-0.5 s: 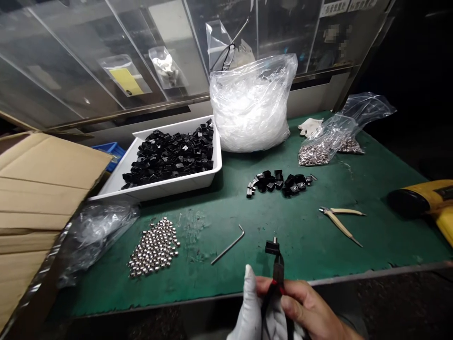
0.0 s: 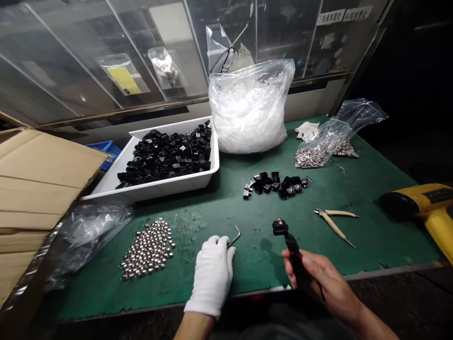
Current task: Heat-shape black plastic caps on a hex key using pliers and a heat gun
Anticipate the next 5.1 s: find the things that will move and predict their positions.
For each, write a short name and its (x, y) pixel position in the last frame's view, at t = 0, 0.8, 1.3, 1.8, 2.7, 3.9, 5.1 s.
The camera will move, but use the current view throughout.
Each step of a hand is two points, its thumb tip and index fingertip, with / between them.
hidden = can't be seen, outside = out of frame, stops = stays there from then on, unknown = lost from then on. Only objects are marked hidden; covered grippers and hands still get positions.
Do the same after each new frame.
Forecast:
red and black pliers: (295, 255) (290, 268) (289, 277) (285, 274) (280, 277) (300, 304) (300, 309)
metal hex key: (233, 240) (235, 248) (237, 260) (241, 265) (240, 264) (256, 287) (257, 289)
black plastic cap: (280, 228) (271, 252) (266, 262) (261, 269) (255, 264) (274, 285) (272, 289)
small metal sleeve: (280, 222) (268, 249) (262, 259) (255, 263) (249, 261) (270, 287) (269, 289)
left hand: (229, 247)/(226, 245) (234, 262)/(242, 265) (238, 273)/(247, 285) (243, 275)/(250, 292) (238, 275)/(244, 293) (256, 297)/(260, 323) (258, 305)/(260, 332)
right hand: (302, 256)/(282, 254) (296, 278)/(283, 271) (294, 286)/(279, 275) (291, 284)/(278, 269) (285, 279)/(276, 284) (301, 324)/(293, 313) (301, 330)/(291, 323)

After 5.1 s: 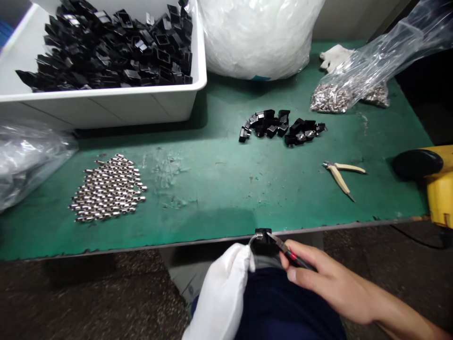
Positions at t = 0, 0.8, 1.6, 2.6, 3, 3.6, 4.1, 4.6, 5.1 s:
red and black pliers: (290, 255) (282, 251) (276, 250) (296, 232) (294, 219) (297, 219) (287, 234) (287, 237) (296, 226)
metal hex key: (251, 241) (251, 230) (251, 227) (257, 219) (256, 206) (258, 206) (256, 215) (255, 216) (258, 213)
black plastic cap: (263, 236) (265, 224) (263, 221) (270, 219) (267, 210) (271, 207) (269, 210) (267, 211) (270, 214)
small metal sleeve: (259, 236) (259, 225) (257, 221) (265, 217) (263, 207) (267, 205) (264, 209) (262, 210) (266, 212)
left hand: (247, 253)/(247, 274) (248, 242)/(255, 255) (249, 240)/(253, 259) (253, 229)/(255, 245) (253, 218)/(247, 219) (254, 214)/(252, 223) (252, 228)/(259, 241) (249, 229)/(257, 241) (255, 221)/(250, 230)
right hand: (290, 272)/(279, 265) (281, 277)/(277, 272) (268, 276)/(270, 271) (308, 247)/(310, 249) (306, 231)/(309, 230) (306, 233)/(308, 235) (295, 276)/(288, 259) (291, 269)/(286, 258) (308, 241)/(310, 240)

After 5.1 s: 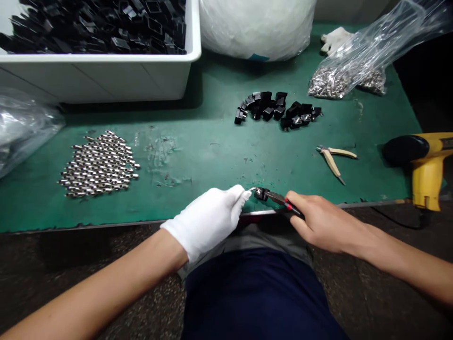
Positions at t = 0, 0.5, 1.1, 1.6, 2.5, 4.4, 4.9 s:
red and black pliers: (286, 204) (282, 204) (269, 210) (286, 199) (273, 201) (229, 153) (312, 178)
metal hex key: (250, 191) (249, 185) (241, 187) (250, 184) (242, 174) hidden (229, 166)
black plastic cap: (261, 194) (263, 184) (254, 185) (263, 185) (254, 181) hidden hidden
small metal sleeve: (258, 192) (258, 183) (249, 182) (259, 182) (251, 171) hidden (238, 164)
left hand: (247, 197)/(241, 207) (243, 194)/(245, 207) (235, 198)/(244, 208) (246, 193)/(241, 208) (239, 184)/(241, 203) unknown
right hand: (296, 218)/(298, 216) (283, 227)/(281, 221) (281, 247)/(270, 230) (292, 217)/(295, 216) (282, 234)/(275, 221) (235, 166)/(230, 153) (315, 187)/(309, 172)

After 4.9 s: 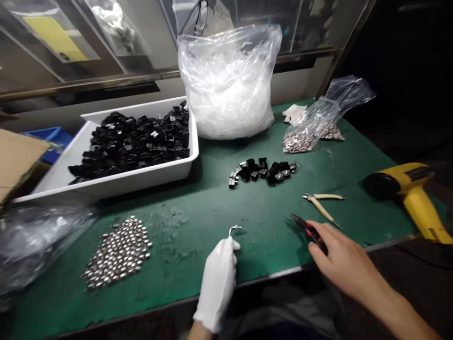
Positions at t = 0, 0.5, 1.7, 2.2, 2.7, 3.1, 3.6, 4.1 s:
red and black pliers: (309, 230) (280, 242) (254, 241) (250, 237) (249, 236) (248, 236) (249, 234) (253, 240)
metal hex key: (231, 231) hidden (225, 221) (223, 223) stops
small metal sleeve: (239, 228) hidden (237, 233) (236, 235) (236, 235) stops
right hand: (313, 239)/(305, 222) (288, 254)/(275, 236) (262, 257)/(259, 236) (257, 256)/(261, 242) (260, 247)/(260, 238) (259, 250)/(261, 243) (259, 248)/(263, 240) (258, 253)/(255, 237)

